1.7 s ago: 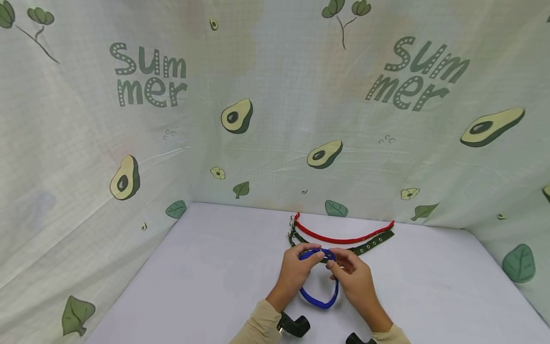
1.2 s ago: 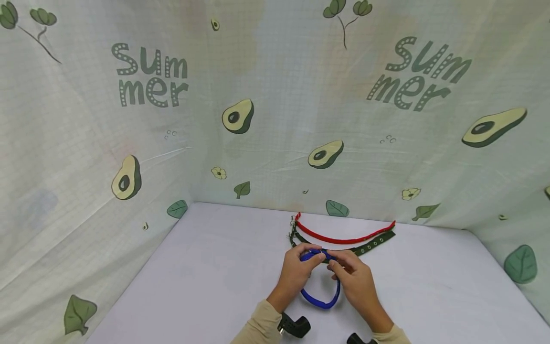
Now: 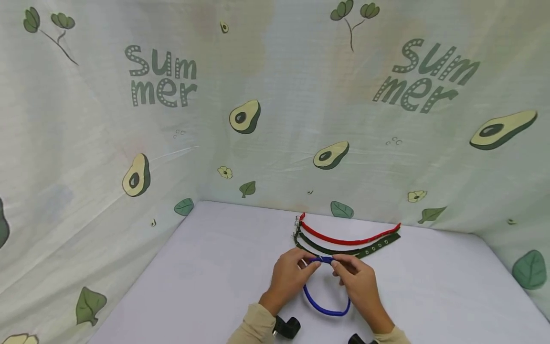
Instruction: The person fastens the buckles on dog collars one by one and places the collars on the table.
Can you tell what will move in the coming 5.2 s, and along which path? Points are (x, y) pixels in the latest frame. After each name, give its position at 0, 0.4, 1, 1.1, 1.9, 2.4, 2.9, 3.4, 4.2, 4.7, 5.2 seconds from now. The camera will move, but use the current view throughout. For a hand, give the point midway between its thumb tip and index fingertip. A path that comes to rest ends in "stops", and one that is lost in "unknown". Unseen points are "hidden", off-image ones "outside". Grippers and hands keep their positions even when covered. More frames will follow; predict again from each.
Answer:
blue dog collar: (327, 312) (328, 314) (323, 308) (322, 306) (308, 294) (298, 289) (291, 285) (275, 284) (266, 285) stops
left hand: (321, 266) (322, 268) (316, 265) (314, 263) (295, 257) (283, 255) (275, 255) (260, 256) (252, 259) (251, 258) (250, 255)
right hand: (335, 264) (335, 264) (333, 264) (333, 263) (324, 271) (315, 269) (310, 265) (294, 268) (284, 272) stops

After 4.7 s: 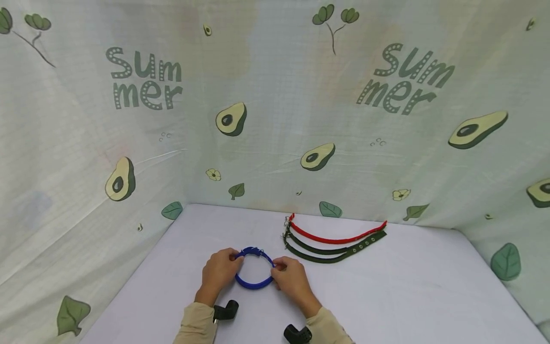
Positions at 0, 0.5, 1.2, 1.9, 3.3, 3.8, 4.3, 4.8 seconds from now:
left hand: (240, 260) (239, 257) (249, 249) (292, 259) (305, 255) (301, 259) (301, 249) (299, 237)
right hand: (273, 272) (272, 271) (300, 260) (351, 255) (359, 257) (360, 258) (364, 250) (359, 239)

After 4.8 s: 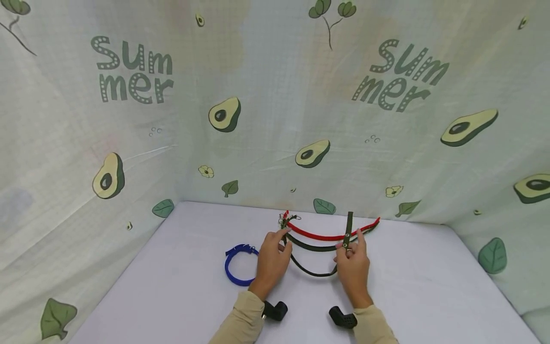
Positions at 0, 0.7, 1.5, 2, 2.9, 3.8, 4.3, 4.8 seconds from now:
dark green dog collar: (318, 274) (304, 292) (303, 295) (303, 295) (306, 295) stops
left hand: (292, 238) (283, 233) (289, 237) (294, 237) (300, 242) (304, 245) (306, 247) (306, 249)
right hand: (353, 240) (320, 258) (317, 257) (316, 255) (317, 252) (317, 249) (313, 250) (312, 250)

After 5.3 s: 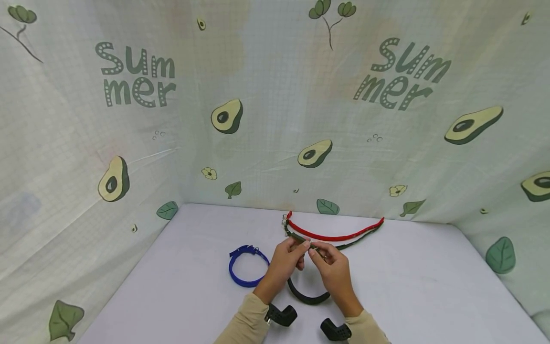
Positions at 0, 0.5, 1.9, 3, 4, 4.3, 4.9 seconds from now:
right hand: (313, 251) (314, 254) (323, 254) (332, 245) (329, 242) stops

